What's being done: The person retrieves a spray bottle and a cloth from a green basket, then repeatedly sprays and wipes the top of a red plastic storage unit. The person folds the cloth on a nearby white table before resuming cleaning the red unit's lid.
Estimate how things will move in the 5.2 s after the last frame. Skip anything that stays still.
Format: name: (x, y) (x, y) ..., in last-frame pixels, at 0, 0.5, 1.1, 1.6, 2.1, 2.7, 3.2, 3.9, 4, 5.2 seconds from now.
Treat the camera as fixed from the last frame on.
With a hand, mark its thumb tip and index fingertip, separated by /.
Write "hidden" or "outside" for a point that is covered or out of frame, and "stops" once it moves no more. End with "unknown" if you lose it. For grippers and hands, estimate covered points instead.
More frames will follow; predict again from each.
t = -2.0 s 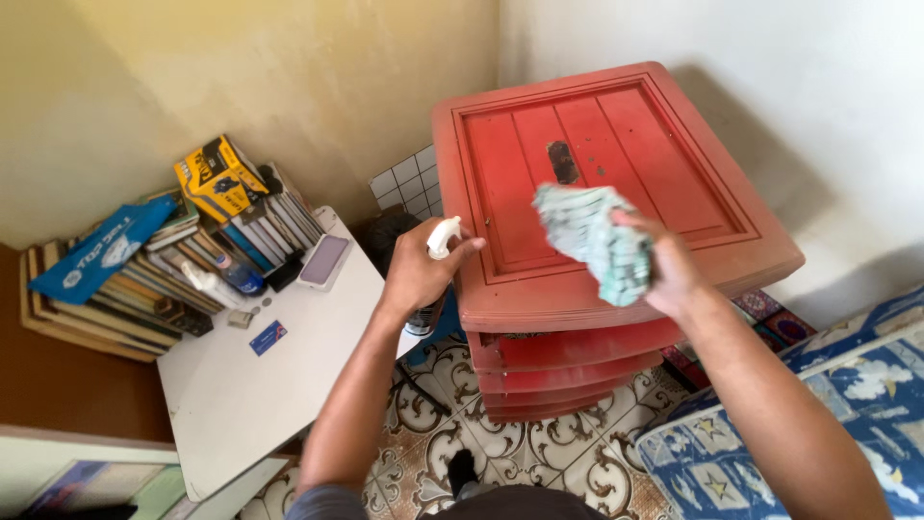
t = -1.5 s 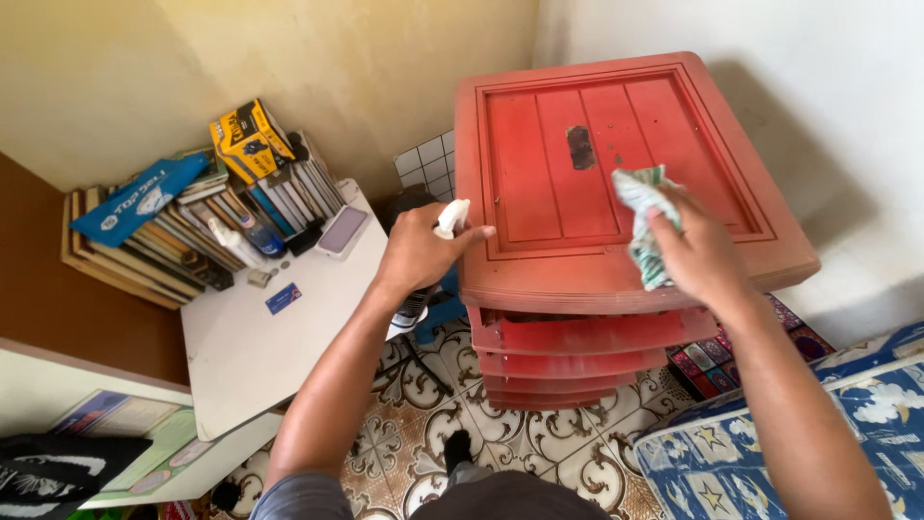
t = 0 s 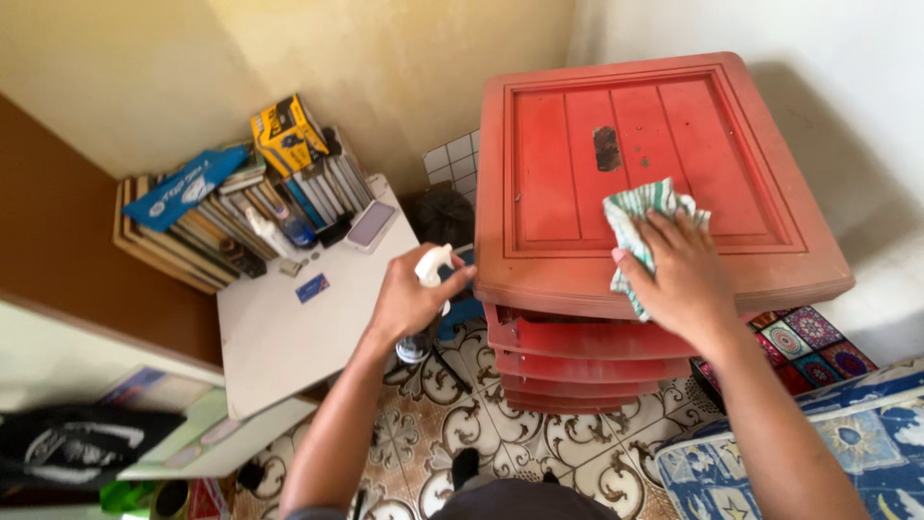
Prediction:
black spray bottle with white trigger: (423, 303) (407, 296) (404, 222) (526, 211) (515, 214) (519, 215) (539, 214) (459, 300) (460, 300) (475, 297)
green and white striped cloth: (650, 235) (530, 237) (572, 258) (719, 245) (567, 239) (752, 250) (587, 248) (744, 252) (748, 252) (747, 244)
left hand: (470, 273)/(458, 272) (442, 272)/(439, 271) (414, 177)/(432, 171) (568, 162)/(570, 155) (539, 170)/(540, 159) (543, 159)/(547, 150) (573, 159)/(577, 150) (483, 270)/(474, 257) (487, 278)/(481, 267) (510, 284)/(484, 260)
right hand: (619, 251)/(639, 215) (481, 267)/(516, 229) (547, 279)/(570, 250) (703, 260)/(725, 224) (546, 284)/(542, 224) (734, 262)/(744, 226) (552, 286)/(558, 232) (720, 269)/(737, 237) (719, 266)/(738, 235) (742, 251)/(739, 235)

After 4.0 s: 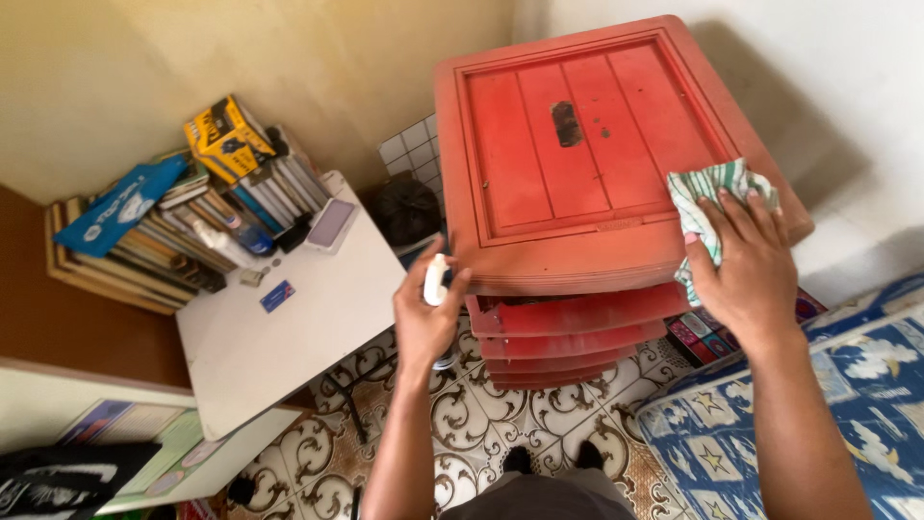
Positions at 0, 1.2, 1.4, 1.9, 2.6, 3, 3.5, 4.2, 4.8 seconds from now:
black spray bottle with white trigger: (437, 300) (452, 297) (477, 332) (491, 346) (489, 354) (492, 356) (482, 361) (481, 359) (448, 299)
green and white striped cloth: (716, 217) (716, 210) (712, 205) (724, 203) (723, 205) (723, 204) (725, 207) (720, 207) (615, 227)
left hand: (462, 275)/(454, 264) (487, 278)/(456, 257) (510, 294)/(486, 285) (533, 290)/(487, 276) (526, 302)/(496, 292) (524, 304)/(500, 295) (514, 315)/(495, 315) (515, 313)/(497, 314) (477, 277)/(443, 249)
right hand: (691, 235)/(705, 201) (711, 218)/(707, 201) (705, 222)/(704, 201) (707, 221)/(711, 203) (709, 222)/(710, 205) (709, 221)/(710, 205) (709, 222)/(712, 207) (707, 223)/(710, 209) (585, 279)/(595, 225)

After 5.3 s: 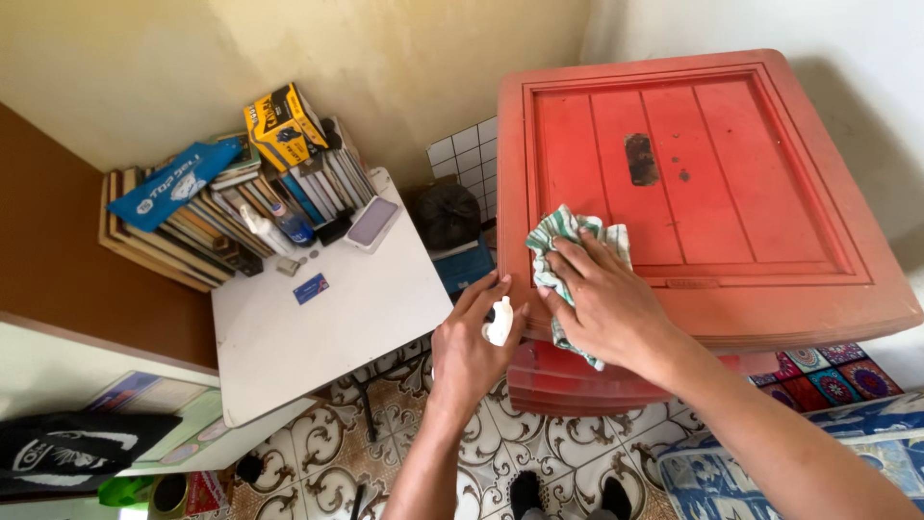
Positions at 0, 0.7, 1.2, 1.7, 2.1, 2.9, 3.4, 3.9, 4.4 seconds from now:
black spray bottle with white trigger: (500, 325) (492, 325) (491, 334) (487, 328) (482, 325) (482, 366) (631, 331) (646, 277) (664, 211)
green and white striped cloth: (573, 267) (553, 127) (548, 124) (561, 198) (564, 281) (805, 291) (851, 285) (868, 280) (867, 273)
left hand: (522, 312)/(505, 284) (516, 315)/(497, 288) (518, 316)/(499, 287) (516, 313)/(500, 288) (512, 311)/(497, 285) (506, 325)/(488, 303) (706, 256)/(644, 285) (722, 185)/(659, 208) (716, 128)/(694, 130)
right hand: (548, 291)/(558, 255) (531, 138)/(535, 113) (526, 127)/(530, 99) (547, 209)/(537, 178) (548, 306)/(538, 269) (778, 317)/(788, 277) (839, 304)/(843, 264) (841, 310)/(849, 267) (847, 311)/(860, 272)

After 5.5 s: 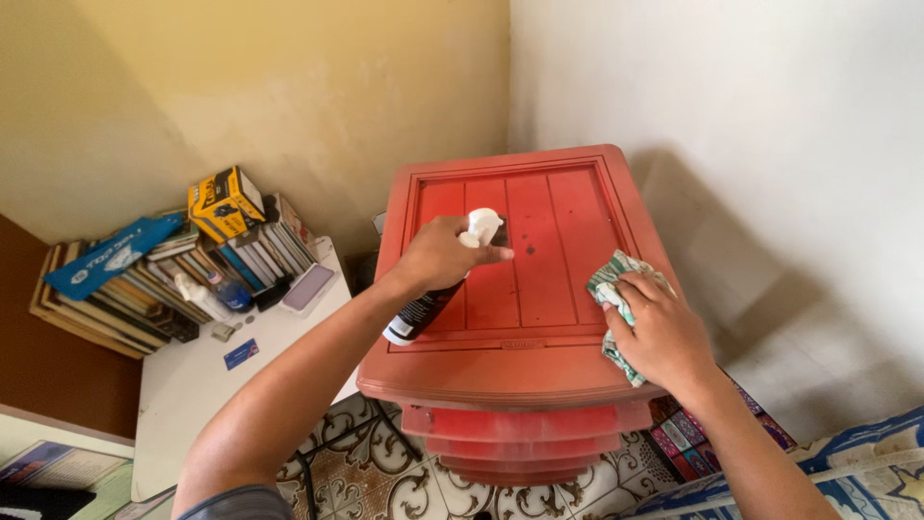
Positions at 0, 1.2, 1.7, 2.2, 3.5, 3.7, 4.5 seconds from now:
black spray bottle with white trigger: (436, 286) (423, 267) (446, 219) (453, 221) (456, 214) (455, 216) (464, 211)
green and white striped cloth: (624, 300) (623, 307) (627, 287) (600, 201) (562, 259) (580, 237) (567, 278)
left hand: (505, 258)/(487, 248) (499, 238)/(475, 234) (471, 189)/(476, 179) (471, 195)/(475, 184) (465, 190)/(473, 189) (468, 191)/(476, 188) (481, 182)/(489, 170)
right hand: (610, 308)/(620, 287) (603, 343)/(624, 299) (609, 308)/(628, 273) (585, 214)/(599, 189) (552, 290)/(554, 247) (566, 254)/(577, 220) (574, 319)/(563, 275)

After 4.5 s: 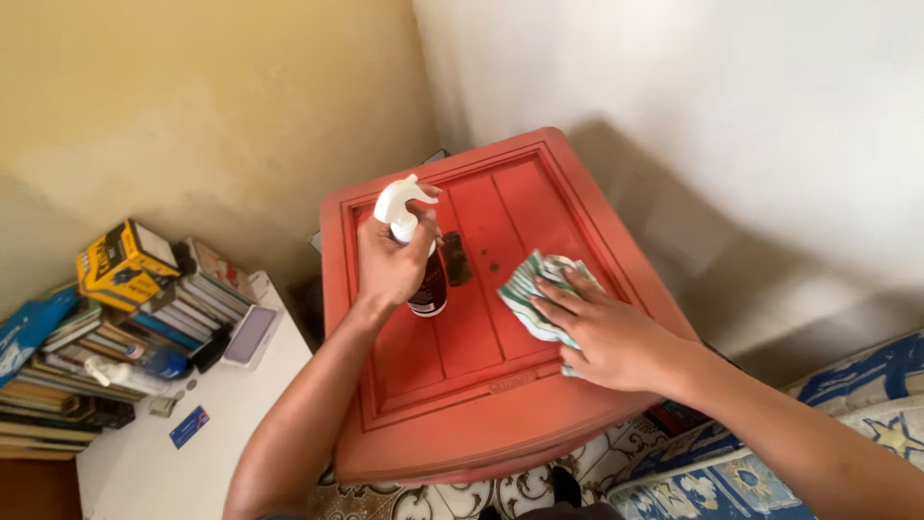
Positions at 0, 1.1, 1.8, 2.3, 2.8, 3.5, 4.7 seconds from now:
black spray bottle with white trigger: (417, 253) (449, 236) (357, 239) (364, 242) (317, 251) (315, 253) (340, 270)
green and white striped cloth: (546, 299) (552, 177) (535, 170) (500, 187) (431, 210) (372, 233) (475, 276)
left hand: (431, 214)/(438, 199) (452, 206)/(458, 185) (352, 195)/(359, 187) (368, 200)/(373, 189) (302, 201)/(313, 192) (294, 209)/(299, 193) (324, 220)/(332, 209)
right hand: (562, 346)/(540, 295) (536, 189)/(546, 161) (517, 177)/(526, 153) (480, 190)/(491, 169) (411, 223)/(418, 197) (362, 247)/(360, 227) (471, 298)/(459, 254)

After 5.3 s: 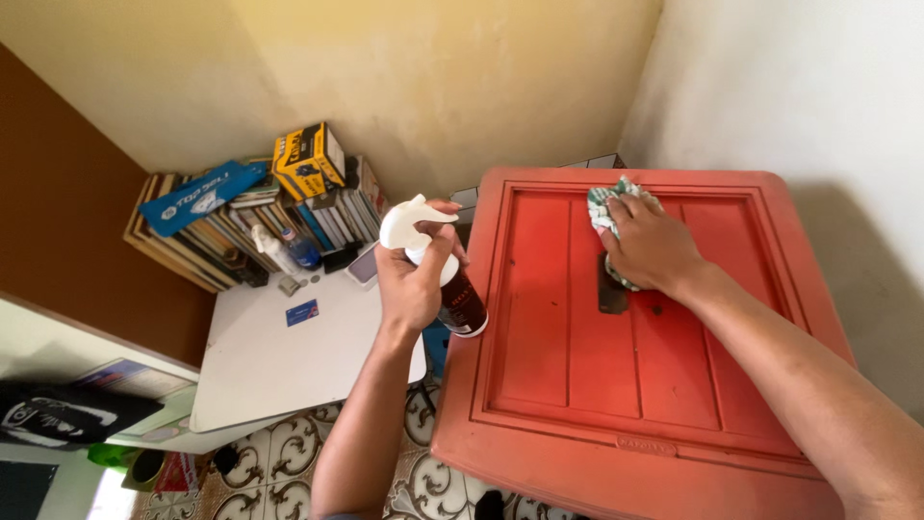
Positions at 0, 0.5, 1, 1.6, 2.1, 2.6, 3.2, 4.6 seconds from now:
black spray bottle with white trigger: (443, 274) (444, 266) (439, 266) (432, 298) (435, 458) outside outside outside
green and white striped cloth: (619, 220) (570, 245) (517, 283) (584, 331) (566, 382) (567, 414) (629, 449) (639, 442)
left hand: (446, 228)/(454, 213) (453, 222)/(461, 207) (452, 221)/(464, 207) (442, 247)/(452, 232) (462, 399)/(472, 380) (487, 479)/(466, 457) (467, 501)/(446, 472) (470, 483)/(451, 477)
right hand: (606, 231)/(617, 201) (547, 265)/(562, 224) (502, 288)/(505, 263) (573, 311)/(572, 297) (555, 422)/(547, 354) (546, 487)/(556, 393) (595, 516)/(627, 429) (596, 501)/(633, 423)

